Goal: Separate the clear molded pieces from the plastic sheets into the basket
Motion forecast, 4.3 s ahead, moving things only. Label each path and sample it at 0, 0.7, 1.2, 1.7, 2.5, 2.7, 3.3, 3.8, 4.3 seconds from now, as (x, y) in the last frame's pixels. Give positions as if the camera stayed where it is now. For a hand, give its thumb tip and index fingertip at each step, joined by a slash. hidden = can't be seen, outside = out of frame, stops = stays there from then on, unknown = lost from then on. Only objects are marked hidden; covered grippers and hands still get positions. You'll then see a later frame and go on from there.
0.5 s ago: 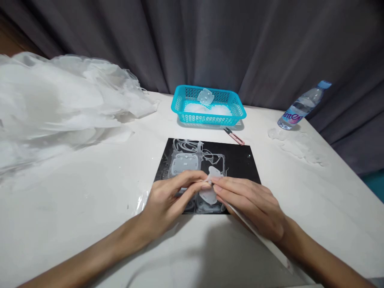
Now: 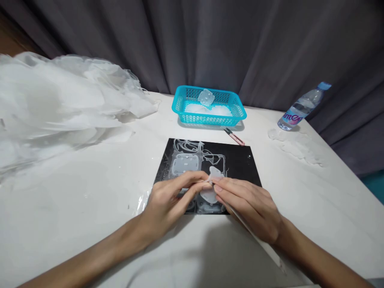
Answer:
white flat tweezers: (249, 229) (262, 204) (266, 206) (267, 201) (267, 193) (263, 187) (254, 172) (253, 170) (256, 172)
clear molded square piece: (211, 185) (211, 174) (208, 182) (208, 183) (211, 182) (213, 179) (222, 165) stops
left hand: (202, 184)/(208, 182) (205, 171)/(203, 170) (212, 183)/(209, 170) (214, 181)/(213, 170) (200, 161)/(214, 165) (194, 156)/(214, 165) (187, 150)/(186, 151) (171, 137)/(168, 156) (169, 139)/(168, 156)
right hand: (229, 204)/(213, 189) (230, 174)/(224, 170) (226, 182)/(226, 175) (225, 180)/(225, 174) (227, 174)/(226, 169) (227, 169)/(226, 165) (232, 158)/(232, 156) (228, 163)/(229, 158) (228, 164)/(228, 163)

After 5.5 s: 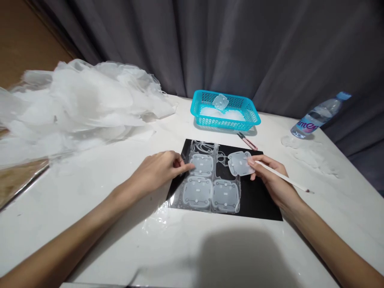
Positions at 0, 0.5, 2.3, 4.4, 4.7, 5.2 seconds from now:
white flat tweezers: (281, 176) (275, 177) (333, 157) (334, 158) (337, 161) (269, 199)
clear molded square piece: (240, 164) (235, 167) (301, 146) (301, 147) (303, 149) hidden
clear molded square piece: (226, 195) (226, 195) (226, 195) (226, 195) (226, 195) (226, 177)
clear molded square piece: (202, 165) (202, 165) (202, 165) (202, 165) (202, 165) (201, 157)
clear plastic sheet with stringy trim: (213, 178) (213, 178) (213, 178) (213, 178) (214, 175) (213, 165)
left hand: (196, 166)/(179, 173) (194, 168)/(183, 173) (206, 181)/(210, 158) (219, 204)/(222, 175) (220, 206)/(227, 178) (221, 193)/(230, 191)
right hand: (249, 162)/(249, 162) (245, 164)/(243, 165) (310, 141)/(311, 148) (314, 142)/(311, 150) (320, 141)/(313, 139) (241, 196)/(236, 194)

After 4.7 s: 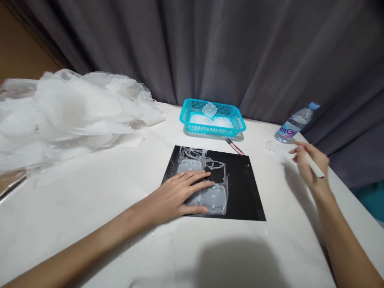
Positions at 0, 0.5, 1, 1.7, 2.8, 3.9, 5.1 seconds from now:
white flat tweezers: (313, 164) (251, 202) (249, 202) (246, 203) (247, 200) (264, 183) (250, 200)
clear molded square piece: (214, 197) (214, 182) stops
clear plastic sheet with stringy trim: (203, 181) (202, 171) stops
left hand: (208, 212)/(215, 184) (208, 198)/(217, 196) (204, 203)/(216, 201) (207, 202)/(220, 201) (203, 202)/(219, 201) (203, 208)/(211, 205) (217, 228)/(222, 201)
right hand: (298, 146)/(292, 144) (226, 201)/(222, 199) (225, 202)/(221, 201) (225, 204)/(220, 202) (224, 203)/(220, 201) (235, 178)/(234, 176) (225, 204)/(223, 200)

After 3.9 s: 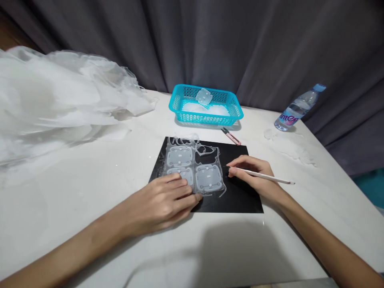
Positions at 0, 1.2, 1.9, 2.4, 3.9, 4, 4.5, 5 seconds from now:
white flat tweezers: (261, 175) (245, 194) (248, 196) (243, 207) (257, 179) (256, 185) (245, 201) (252, 195)
clear molded square piece: (209, 178) (209, 176) (209, 176) (209, 176) (207, 173) (212, 179) (210, 171) (209, 169)
clear molded square piece: (180, 156) (180, 156) (180, 156) (180, 156) (208, 158) stops
clear plastic sheet with stringy trim: (194, 165) (195, 165) (195, 164) (195, 165) (209, 177) (209, 180) (207, 185) (205, 188)
left hand: (194, 204)/(203, 201) (210, 224)/(216, 195) (204, 212)/(216, 195) (203, 207)/(214, 198) (212, 185)/(208, 156) (213, 186)/(218, 168) (209, 171)/(205, 177) (208, 166)/(204, 171)
right hand: (230, 170)/(229, 169) (218, 199)/(216, 195) (223, 197)/(221, 195) (217, 194)/(212, 188) (226, 177)/(218, 177) (224, 182)/(213, 177) (220, 180)/(220, 175) (234, 170)/(234, 164)

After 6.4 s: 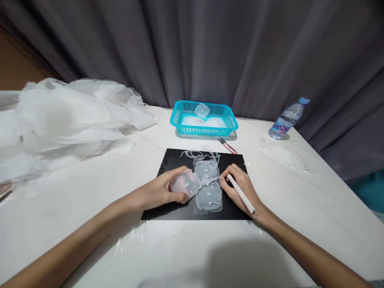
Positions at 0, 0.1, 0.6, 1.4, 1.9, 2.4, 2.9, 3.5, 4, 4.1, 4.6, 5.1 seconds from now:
white flat tweezers: (241, 193) (240, 194) (232, 205) (241, 185) (237, 206) (238, 191) (244, 205) (242, 203) (236, 201) (235, 200) (235, 201) (238, 192)
clear molded square piece: (185, 185) (187, 187) (192, 192) (185, 181) (194, 192) (197, 192) (200, 192) (201, 193) (203, 198) (200, 195) (190, 120) hidden
left hand: (192, 197)/(195, 180) (195, 194)/(196, 185) (201, 190)/(195, 185) (191, 165)/(189, 167) (198, 173)/(204, 175) (185, 160)/(207, 174) (182, 158)/(209, 172) (180, 159)/(209, 172) (202, 180)/(212, 176) (198, 180)/(207, 173) (200, 117)/(193, 95) (205, 195)/(209, 171)
right hand: (223, 178)/(224, 183) (223, 178)/(222, 182) (210, 188)/(202, 183) (228, 169)/(224, 170) (220, 185)/(213, 178) (227, 173)/(227, 161) (226, 177)/(218, 174) (224, 178)/(217, 178) (221, 179)/(215, 179) (220, 179)/(216, 179) (219, 179)/(214, 179) (219, 182)/(216, 176)

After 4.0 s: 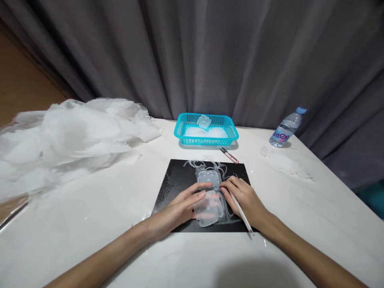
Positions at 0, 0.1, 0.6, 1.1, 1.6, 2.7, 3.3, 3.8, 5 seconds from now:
white flat tweezers: (241, 211) (240, 211) (240, 212) (242, 202) (240, 195) (241, 207) (243, 208) (252, 189) (243, 211)
clear molded square piece: (208, 208) (204, 205) (194, 131) hidden hidden hidden hidden hidden hidden
clear molded square piece: (208, 178) (208, 178) (208, 178) (208, 178) (208, 178) (208, 178) (209, 182) (212, 186) (206, 197)
clear plastic sheet with stringy trim: (215, 190) (215, 190) (215, 190) (215, 190) (215, 190) (215, 190) (215, 190) (212, 201) (216, 205)
left hand: (206, 190)/(216, 185) (203, 189)/(211, 183) (203, 129)/(197, 109) (210, 205)/(213, 181) (212, 206)/(213, 182) (213, 207)/(214, 183) (213, 205)/(214, 173) (218, 195)/(217, 172) (218, 188)/(213, 193)
right hand: (225, 188)/(219, 189) (224, 189)/(220, 189) (223, 188)/(218, 189) (223, 191)/(220, 186) (219, 196)/(217, 197) (221, 198)/(216, 198) (216, 190)/(211, 188) (224, 185)/(216, 179) (222, 190)/(216, 188)

